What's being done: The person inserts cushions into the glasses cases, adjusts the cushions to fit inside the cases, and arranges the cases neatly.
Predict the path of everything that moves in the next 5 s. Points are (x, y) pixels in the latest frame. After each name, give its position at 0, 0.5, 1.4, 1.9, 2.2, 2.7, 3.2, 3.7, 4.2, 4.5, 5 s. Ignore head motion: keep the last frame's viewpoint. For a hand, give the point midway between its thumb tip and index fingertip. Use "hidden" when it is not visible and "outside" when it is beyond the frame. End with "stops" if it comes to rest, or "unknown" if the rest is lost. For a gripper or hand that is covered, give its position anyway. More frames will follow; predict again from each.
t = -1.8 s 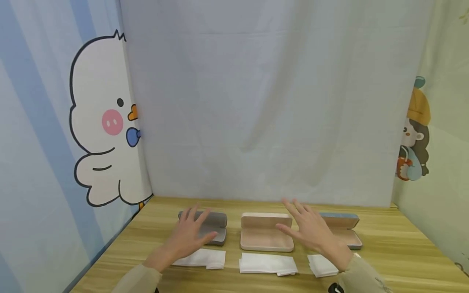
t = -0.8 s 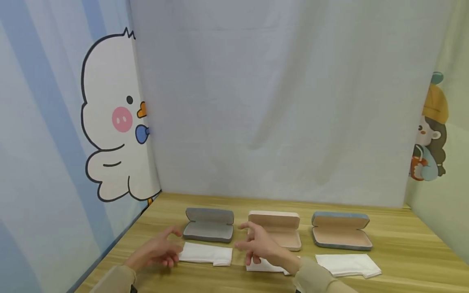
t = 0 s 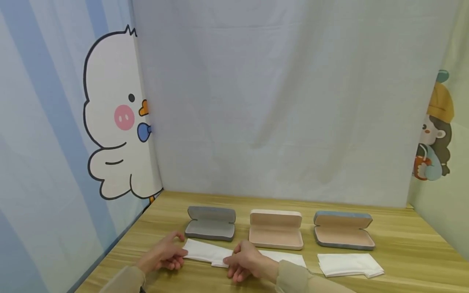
folded white cushion cloth: (208, 252) (208, 254) (208, 245) (209, 242) (209, 237) (209, 231) (209, 227) (209, 226) (210, 227) stops
left hand: (187, 242) (187, 248) (187, 239) (187, 235) (189, 231) (188, 226) (188, 221) (189, 220) (190, 221) (190, 223) (189, 219)
right hand: (227, 253) (225, 253) (225, 242) (225, 239) (226, 236) (224, 231) (224, 226) (224, 225) (225, 226) (225, 228) (229, 222)

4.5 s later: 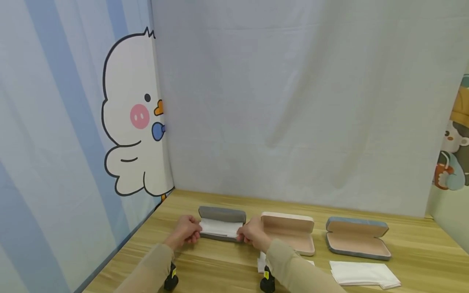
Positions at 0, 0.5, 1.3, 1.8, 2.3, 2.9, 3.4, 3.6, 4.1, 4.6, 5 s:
left hand: (200, 223) (199, 219) (198, 218) (198, 220) (199, 221) (199, 222) (198, 221) (198, 221) (200, 220) (229, 228) (249, 241)
right hand: (235, 229) (238, 223) (234, 227) (234, 228) (233, 227) (233, 226) (232, 227) (233, 226) (234, 217) (249, 214) (276, 224)

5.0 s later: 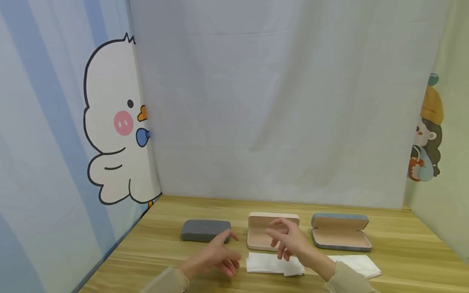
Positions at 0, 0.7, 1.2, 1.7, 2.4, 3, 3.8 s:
folded white cushion cloth: (275, 264) (276, 263) (275, 263) (276, 265) (277, 249) (277, 233) (275, 237)
left hand: (238, 241) (248, 251) (248, 255) (250, 260) (251, 242) (252, 229) (252, 233)
right hand: (263, 223) (292, 255) (291, 261) (291, 262) (292, 246) (290, 231) (286, 232)

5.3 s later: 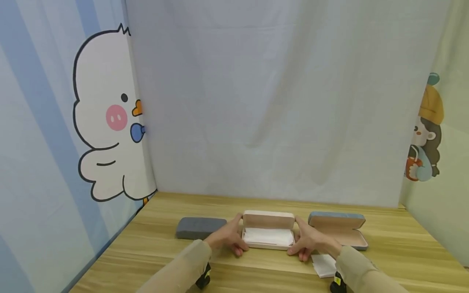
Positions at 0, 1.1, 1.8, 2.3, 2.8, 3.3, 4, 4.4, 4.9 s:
folded white cushion cloth: (328, 266) (328, 266) (328, 266) (328, 266) (328, 266) (328, 266) (350, 266) (351, 265) (349, 260)
left hand: (244, 226) (245, 231) (245, 230) (245, 231) (248, 227) (294, 246) (309, 256) (312, 261) (312, 256)
right hand: (283, 227) (282, 233) (281, 231) (281, 232) (285, 225) (327, 225) (352, 254) (355, 258) (354, 252)

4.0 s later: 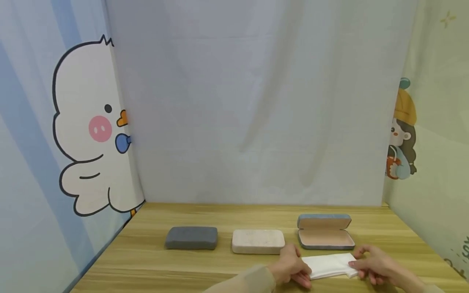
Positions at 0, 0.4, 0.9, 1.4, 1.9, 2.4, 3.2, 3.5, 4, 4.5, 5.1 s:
folded white cushion cloth: (330, 265) (332, 265) (331, 260) (328, 237) (326, 235) (327, 237) (328, 238) stops
left hand: (299, 259) (302, 264) (302, 259) (301, 236) (299, 231) (298, 235) (292, 228) (294, 231) (303, 231) stops
right hand: (340, 254) (343, 258) (341, 252) (339, 235) (334, 233) (335, 235) (338, 229) (339, 227) (343, 226) stops

